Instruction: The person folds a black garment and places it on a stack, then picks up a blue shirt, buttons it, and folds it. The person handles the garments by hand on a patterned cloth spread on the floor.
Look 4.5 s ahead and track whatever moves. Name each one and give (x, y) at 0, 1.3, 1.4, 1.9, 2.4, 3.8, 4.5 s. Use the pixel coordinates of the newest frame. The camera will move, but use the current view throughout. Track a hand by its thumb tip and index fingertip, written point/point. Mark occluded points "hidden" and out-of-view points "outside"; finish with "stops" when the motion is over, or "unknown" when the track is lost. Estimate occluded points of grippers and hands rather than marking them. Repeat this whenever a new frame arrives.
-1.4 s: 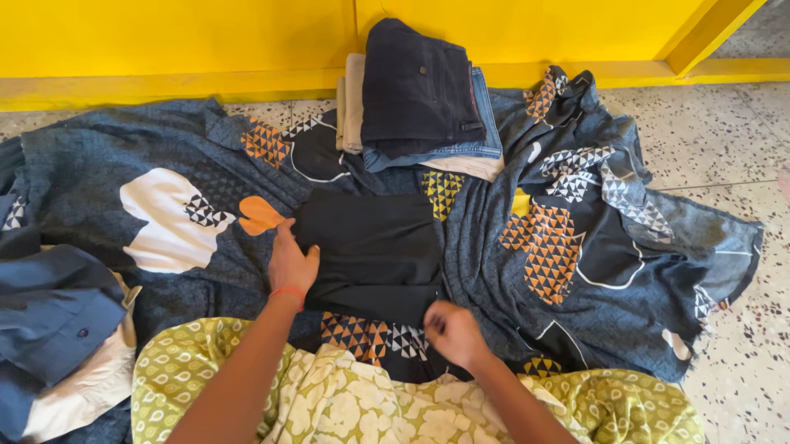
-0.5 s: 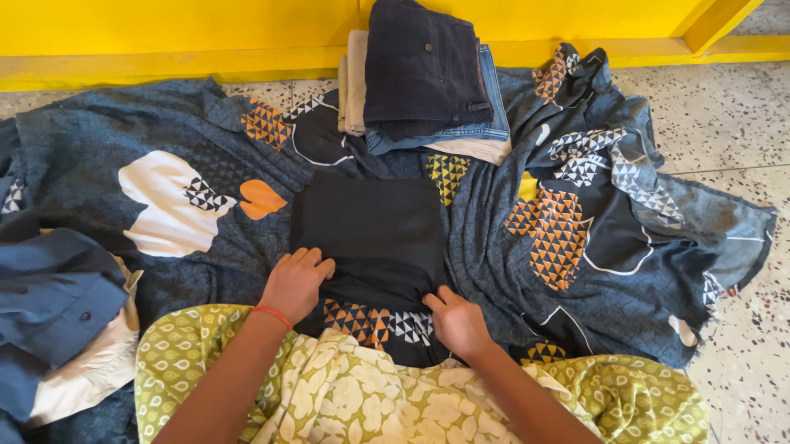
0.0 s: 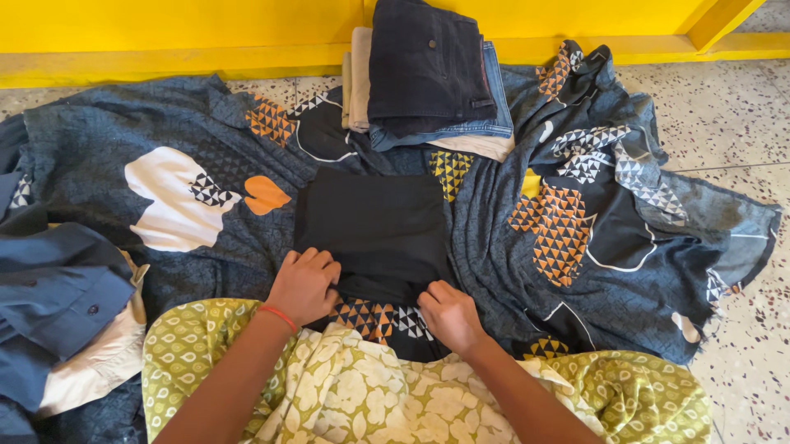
black folded garment: (373, 239) (370, 240) (371, 237) (374, 243) (368, 239) (370, 241) (412, 131)
left hand: (329, 292)/(330, 283) (319, 198)/(306, 180) (321, 193)/(310, 175) (319, 179)/(318, 182) (358, 217)/(355, 189) (328, 239)/(283, 213) (351, 115)/(343, 118)
right hand: (422, 304)/(423, 303) (435, 201)/(438, 179) (427, 191)/(427, 178) (427, 176)/(423, 177) (367, 237)/(384, 200) (415, 259)/(452, 242) (474, 147)/(479, 136)

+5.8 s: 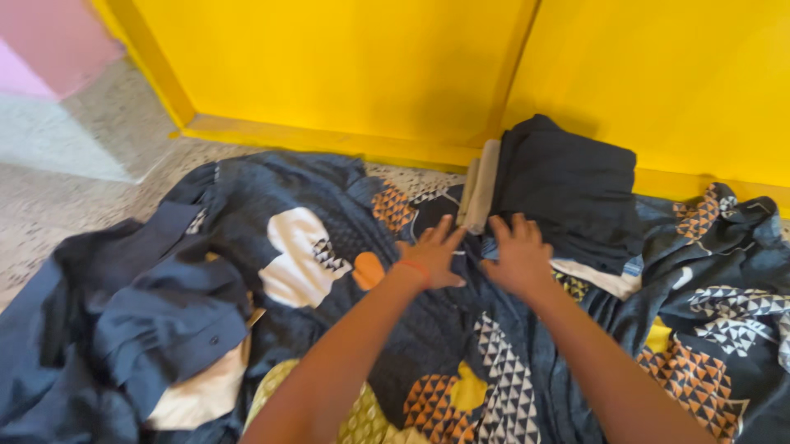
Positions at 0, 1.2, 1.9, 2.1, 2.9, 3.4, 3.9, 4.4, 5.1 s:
blue button-up shirt: (130, 331) (13, 383) (221, 329) (341, 290) (551, 304) (449, 367) (515, 371) (460, 371) (486, 396)
left hand: (459, 288)/(463, 228) (67, 349)/(48, 352) (323, 344)/(316, 294) (315, 341)/(283, 266) (547, 424)/(547, 415) (358, 335)/(349, 312) (360, 338)/(357, 324) (326, 304)/(326, 300) (386, 348)/(369, 305)
right hand: (485, 266)/(497, 218) (248, 388)/(246, 333) (317, 265)/(336, 249) (444, 245)/(446, 229) (503, 290)/(518, 251) (532, 442)/(555, 399) (729, 426)/(725, 399) (454, 401)/(459, 363) (637, 428)/(697, 424)

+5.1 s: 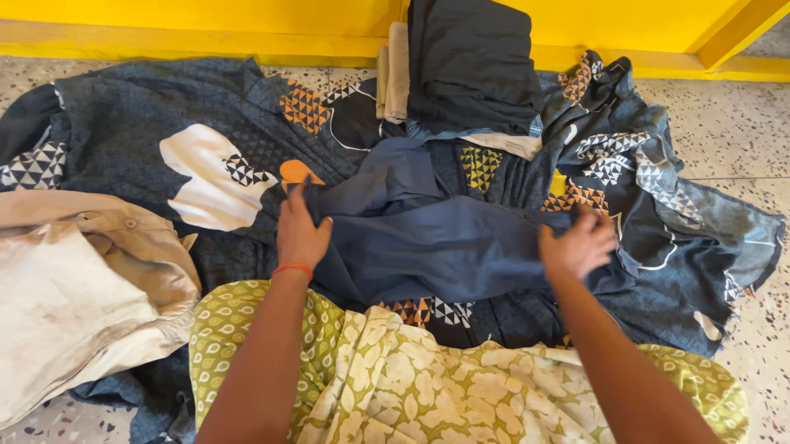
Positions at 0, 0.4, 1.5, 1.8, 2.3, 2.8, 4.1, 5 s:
blue button-up shirt: (426, 241) (439, 237) (361, 170) (334, 162) (533, 68) (482, 224) (476, 231) (479, 220)
left hand: (328, 221)/(301, 185) (353, 251)/(344, 216) (310, 135)/(298, 116) (271, 129)/(273, 116) (328, 136)/(318, 115) (348, 255)/(334, 227) (355, 232)/(356, 227) (353, 231)/(352, 223)
right hand: (541, 231)/(581, 212) (588, 235)/(599, 220) (366, 250)/(400, 205) (379, 217)/(389, 201) (730, 54)/(767, 61) (511, 225)/(513, 194) (364, 235)/(364, 232) (366, 231)/(367, 227)

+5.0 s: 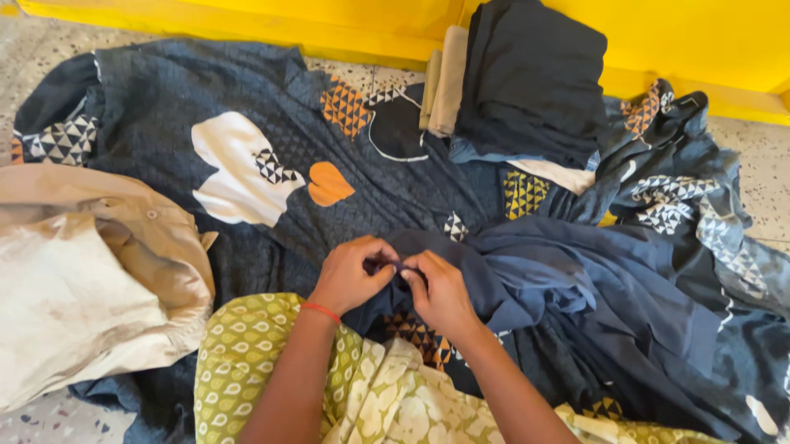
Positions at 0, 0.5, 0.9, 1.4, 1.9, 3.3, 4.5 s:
blue button-up shirt: (543, 284) (543, 278) (545, 282) (560, 280) (547, 269) (560, 269) (549, 256)
left hand: (391, 268)/(392, 258) (393, 260)/(396, 257) (397, 266)/(392, 261) (437, 255)/(429, 250) (451, 264)/(444, 258) (483, 268)/(478, 269) (478, 264)/(465, 261)
right hand: (406, 271)/(408, 266) (404, 267)/(398, 269) (412, 262)/(423, 244) (441, 265)/(444, 246) (455, 271)/(461, 256) (486, 280)/(482, 280) (476, 273)/(472, 274)

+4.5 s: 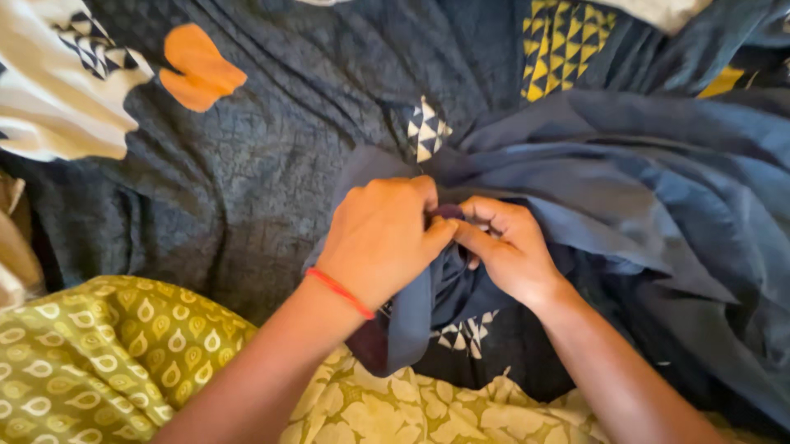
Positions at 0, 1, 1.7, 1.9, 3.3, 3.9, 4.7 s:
blue button-up shirt: (586, 203) (575, 212) (588, 215) (590, 212) (617, 234) stops
left hand: (446, 222)/(427, 215) (445, 223)/(450, 219) (451, 215)/(450, 207) (450, 215)/(448, 207) (428, 242)/(460, 188) (429, 246)/(455, 200) (442, 247)/(449, 199)
right hand: (453, 228)/(447, 227) (463, 237)/(464, 232) (473, 223)/(463, 224) (472, 227)/(460, 220) (470, 253)/(473, 239) (461, 252)/(468, 234) (458, 242)/(467, 235)

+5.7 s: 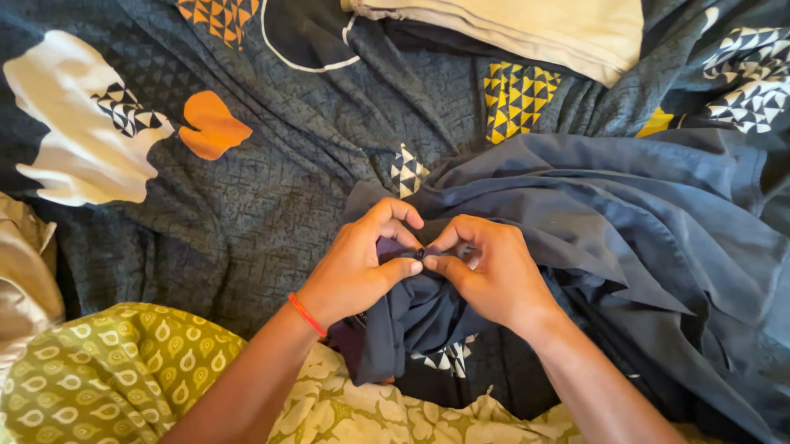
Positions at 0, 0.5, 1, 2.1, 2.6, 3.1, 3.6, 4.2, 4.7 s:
blue button-up shirt: (574, 237) (585, 249) (576, 246) (580, 250) (588, 255) (596, 256) (587, 250) stops
left hand: (416, 264)/(417, 225) (401, 254)/(409, 232) (422, 256)/(410, 212) (434, 277)/(448, 247) (421, 270)/(415, 258) (435, 274)/(429, 260) (439, 270)/(432, 268) (428, 266)/(413, 268) (426, 268)/(405, 261)
right hand: (432, 261)/(438, 257) (453, 244)/(455, 234) (434, 260)/(440, 207) (449, 289)/(456, 267) (462, 289)/(460, 272) (466, 270)/(480, 264) (446, 289)/(460, 280) (439, 292)/(454, 284) (443, 294)/(448, 293)

